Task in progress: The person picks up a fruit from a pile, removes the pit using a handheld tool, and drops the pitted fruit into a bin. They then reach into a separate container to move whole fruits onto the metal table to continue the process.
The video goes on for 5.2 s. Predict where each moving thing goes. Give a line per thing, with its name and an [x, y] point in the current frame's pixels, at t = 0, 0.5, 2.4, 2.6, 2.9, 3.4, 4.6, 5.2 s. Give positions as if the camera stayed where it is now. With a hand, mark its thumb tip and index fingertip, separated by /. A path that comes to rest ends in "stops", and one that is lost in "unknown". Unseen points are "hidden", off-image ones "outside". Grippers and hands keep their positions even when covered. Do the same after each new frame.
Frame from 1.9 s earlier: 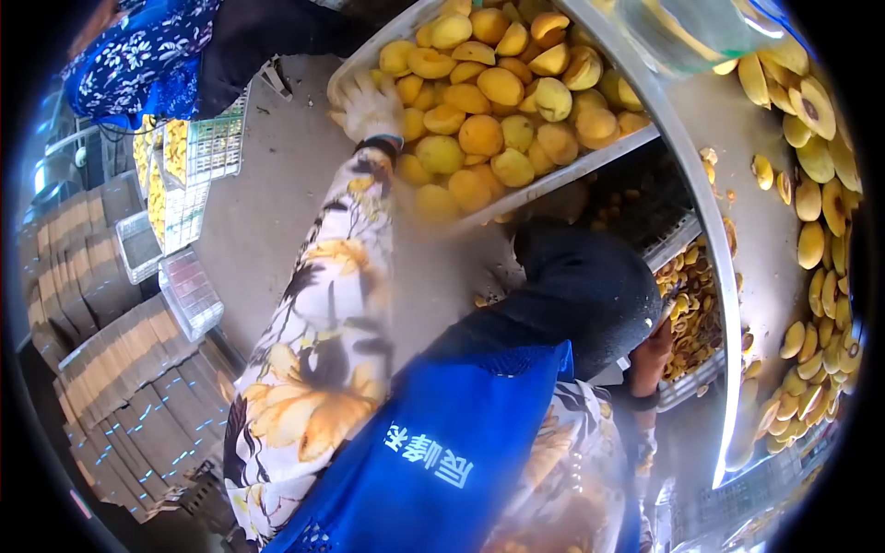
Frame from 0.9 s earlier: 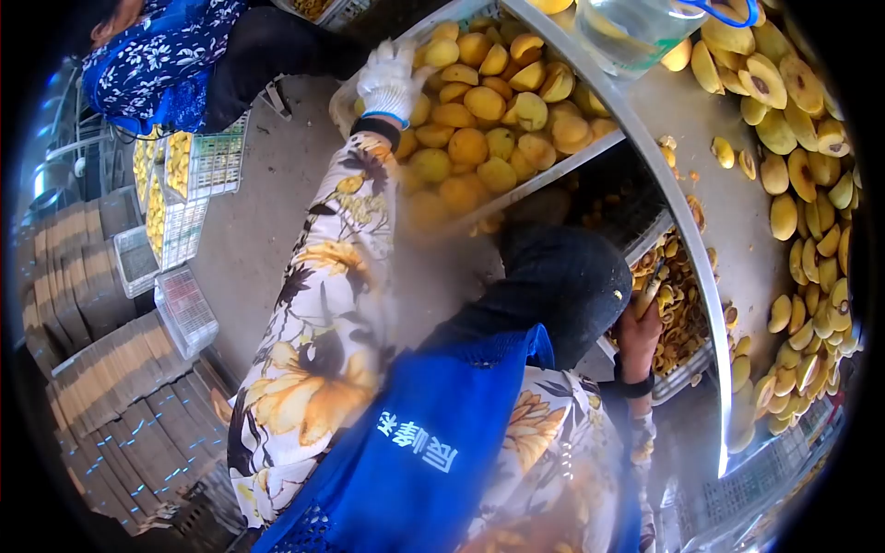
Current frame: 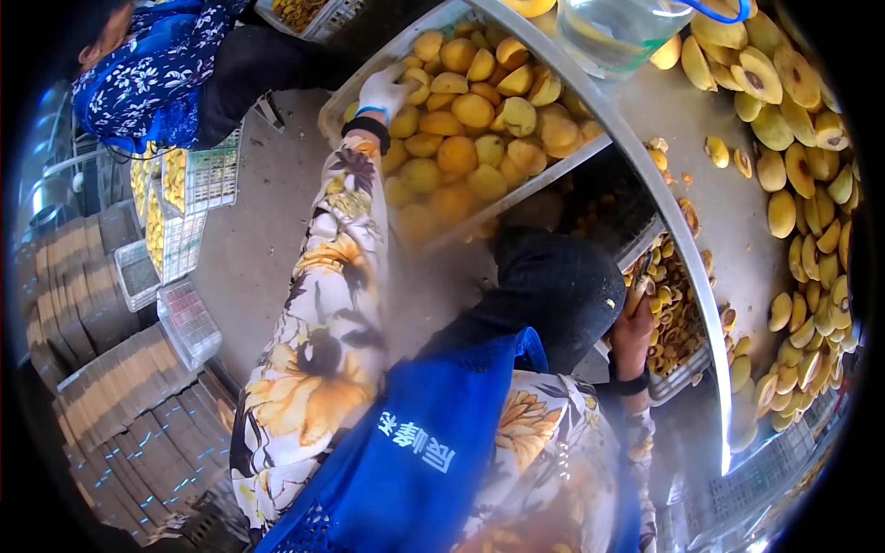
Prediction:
white plastic crate of peach halves: [463, 122] [463, 122] [463, 122] [463, 122] [466, 122] [467, 114] [436, 159] [436, 159]
wooden-handled pitting tool: [636, 293] [632, 285] hidden hidden [634, 332] [638, 394] [626, 356] [620, 370]
left hand: [415, 80]/[408, 68] [443, 54]/[412, 41] [468, 19]/outside [392, 47]/[366, 31] [362, 173]/[361, 179] [377, 174]/[386, 168] [294, 222]/[280, 216] [346, 205]/[320, 195]
right hand: [620, 295]/[624, 294] [617, 290]/[622, 280] [618, 333]/[632, 311] [628, 339]/[642, 314] [614, 338]/[626, 332] [624, 392]/[631, 389] [606, 360]/[623, 351] [605, 371]/[627, 361]

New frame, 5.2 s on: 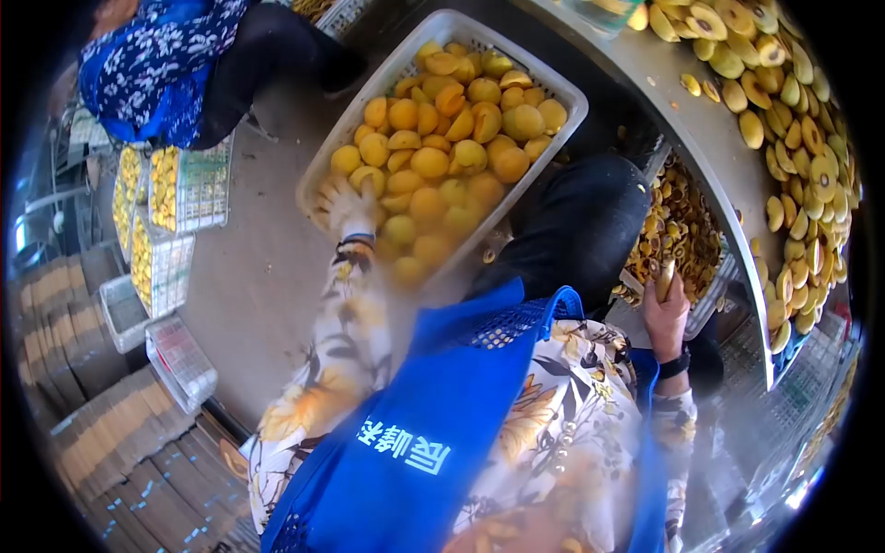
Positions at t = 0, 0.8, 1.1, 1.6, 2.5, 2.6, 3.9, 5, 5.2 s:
wooden-handled pitting tool: [665, 278] [673, 280] [675, 279] [669, 255] [664, 254] [662, 252] [665, 230] [660, 232] [659, 223]
left hand: [371, 175]/[341, 170] [495, 137]/[467, 106] [502, 93]/[479, 68] [472, 95]/[438, 79] [425, 51]/[392, 46] [433, 48]/[403, 31] [463, 42]/[453, 38] [468, 49]/[449, 37] [461, 52]/[445, 41]
right hand: [653, 281]/[667, 269] [663, 287]/[673, 279] [666, 285]/[673, 279] [658, 263]/[667, 252] [651, 256]/[662, 241] [648, 254]/[657, 244] [650, 234]/[656, 223] [643, 233]/[653, 222] [643, 228]/[650, 210]

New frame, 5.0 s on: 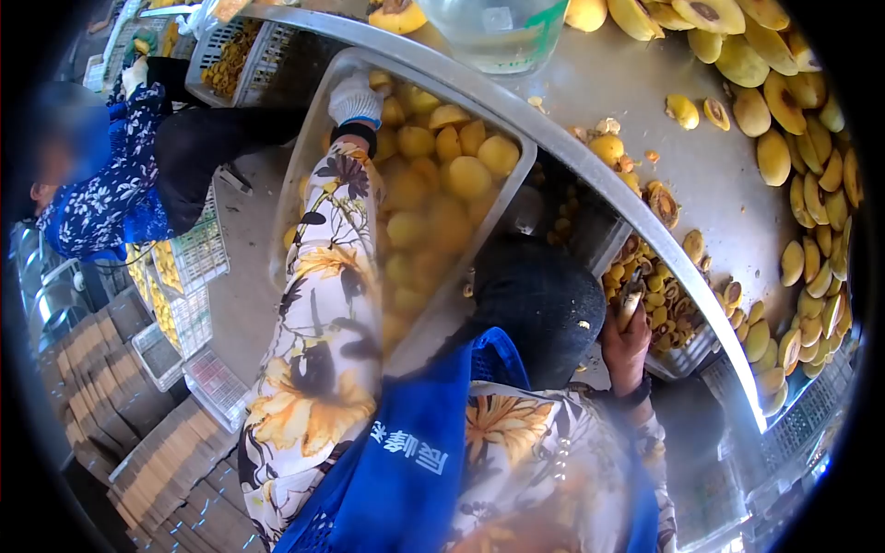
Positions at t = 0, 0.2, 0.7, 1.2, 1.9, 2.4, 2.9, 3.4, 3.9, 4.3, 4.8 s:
wooden-handled pitting tool: [629, 307] [626, 301] [619, 316] [635, 321] [631, 313] [634, 341] [627, 342] [622, 344] [616, 331] [616, 330] [624, 342]
left hand: [388, 87]/[364, 76] [385, 87]/[366, 77] [458, 133]/[449, 124] [477, 132]/[466, 117] [495, 158]/[490, 148] [488, 137]/[471, 123] [500, 183]/[500, 170] [447, 99]/[413, 84] [418, 122]/[410, 94] [427, 124]/[409, 108] [425, 108]/[409, 98]
right hand: [608, 308]/[622, 294] [606, 306]/[616, 285] [608, 319]/[609, 303] [619, 326]/[636, 309] [615, 325]/[629, 314] [617, 347]/[634, 333] [615, 350]/[631, 334] [605, 352]/[624, 335] [599, 340]/[616, 322] [601, 338]/[618, 319] [606, 349]/[623, 329]

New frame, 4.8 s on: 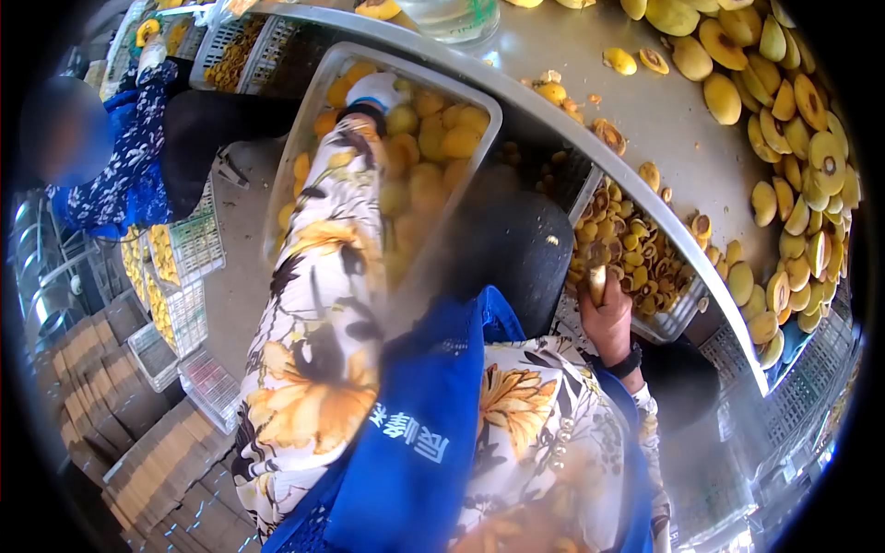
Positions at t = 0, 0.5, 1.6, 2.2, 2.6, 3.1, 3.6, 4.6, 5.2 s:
wooden-handled pitting tool: [597, 281] [609, 306] [631, 315] [644, 369] [666, 377] [677, 354] [684, 345] [662, 355] hidden
left hand: [407, 91]/[393, 84] [474, 221]/[483, 188] [709, 213]/[678, 202] [776, 383]/[785, 370] [769, 370]/[770, 354] [808, 341]/[814, 338] [808, 335]/[815, 342] [815, 336]/[826, 331] [807, 298]/[811, 289]
right hand: [581, 289]/[596, 268] [602, 325]/[616, 305] [639, 326]/[640, 318] [626, 394]/[638, 374] [656, 398]/[666, 383] [675, 371]/[678, 358] [684, 360]/[680, 348] [661, 368]/[659, 361] [684, 348]/[680, 341]

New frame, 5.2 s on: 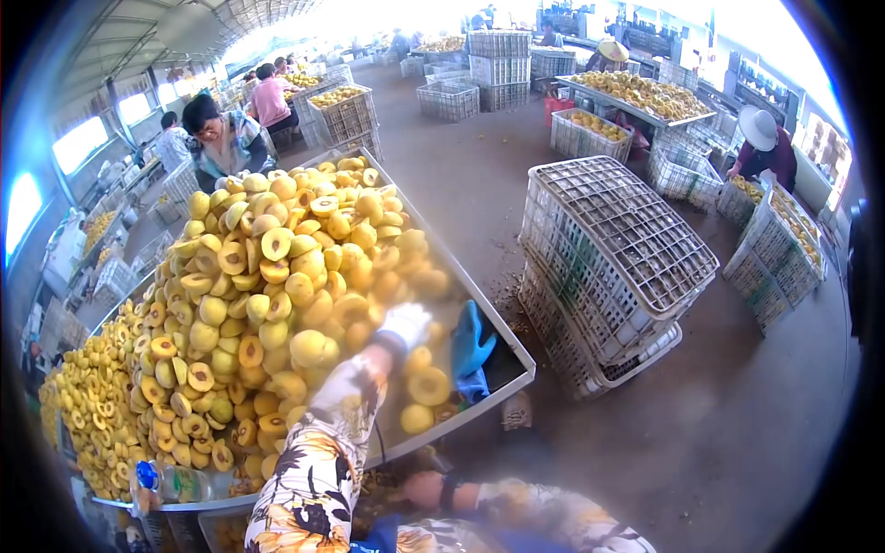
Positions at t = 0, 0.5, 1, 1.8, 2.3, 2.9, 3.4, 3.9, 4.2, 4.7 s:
wooden-handled pitting tool: hidden hidden outside [335, 516] [347, 529] [350, 543] [340, 541] [336, 547] [333, 534] [366, 519]
yellow peach half: hidden hidden [265, 552] [311, 519] [324, 522] [330, 529] [320, 529] [330, 524] [339, 504] [236, 549]
left hand: [427, 330]/[423, 322] [344, 329]/[336, 320] [241, 530]/[263, 532] [291, 531]/[313, 508] [299, 517]/[311, 504] [316, 521]/[319, 507] [304, 519]/[306, 513] [312, 508]/[319, 510] [311, 496]/[330, 498] [219, 549]/[226, 542]
right hand: [405, 500]/[411, 496] [402, 514]/[397, 505] outside/[285, 539] [314, 537]/[316, 508] [351, 542]/[359, 532] outside/[361, 547] outside/[347, 548] outside [345, 542]/[341, 544] [370, 532]/[376, 523]

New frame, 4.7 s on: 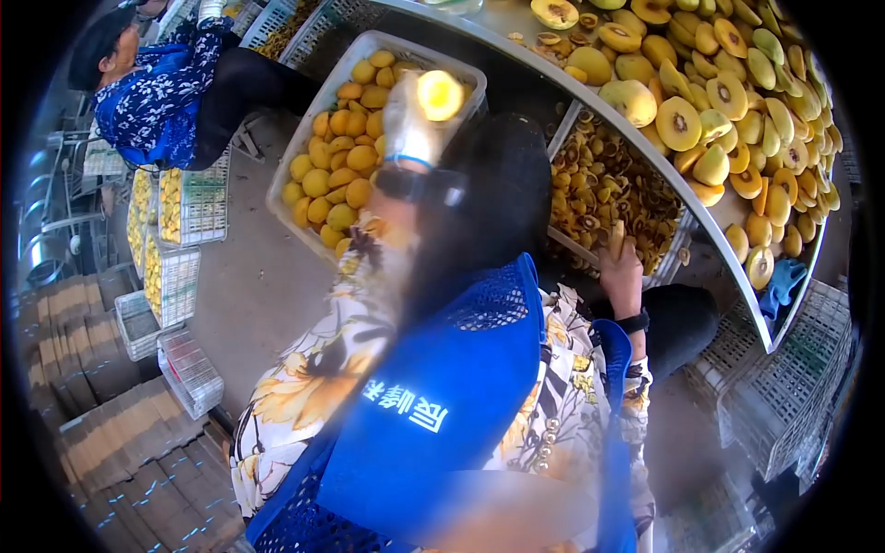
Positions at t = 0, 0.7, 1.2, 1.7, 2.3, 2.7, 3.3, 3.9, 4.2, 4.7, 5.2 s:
wooden-handled pitting tool: [617, 238] [588, 230] [610, 241] [642, 258] [647, 222] [634, 229] [630, 231] [634, 222] [619, 230] [584, 223] [618, 236]
large yellow peach half: [628, 102] [628, 102] [628, 102] [653, 95] [647, 175] [639, 190] [633, 191] [602, 134] [435, 75] hidden hidden
left hand: [415, 75]/[431, 75] [439, 120]/[432, 107] [506, 86]/[496, 81] [678, 101]/[664, 90] [651, 138]/[671, 168] [658, 153]/[662, 171] [648, 155]/[651, 172] [565, 86]/[596, 107] [432, 54]/[430, 52] [465, 91]/[471, 88] [680, 114]/[674, 64]
right hand: [603, 249]/[615, 249] [576, 242]/[589, 239] [594, 252]/[609, 250] [625, 267]/[641, 259] [628, 239]/[641, 246] [619, 253]/[629, 248] [613, 256]/[613, 246] [614, 247]/[609, 235] [601, 242]/[600, 242] [568, 241]/[571, 243] [601, 245]/[608, 242]

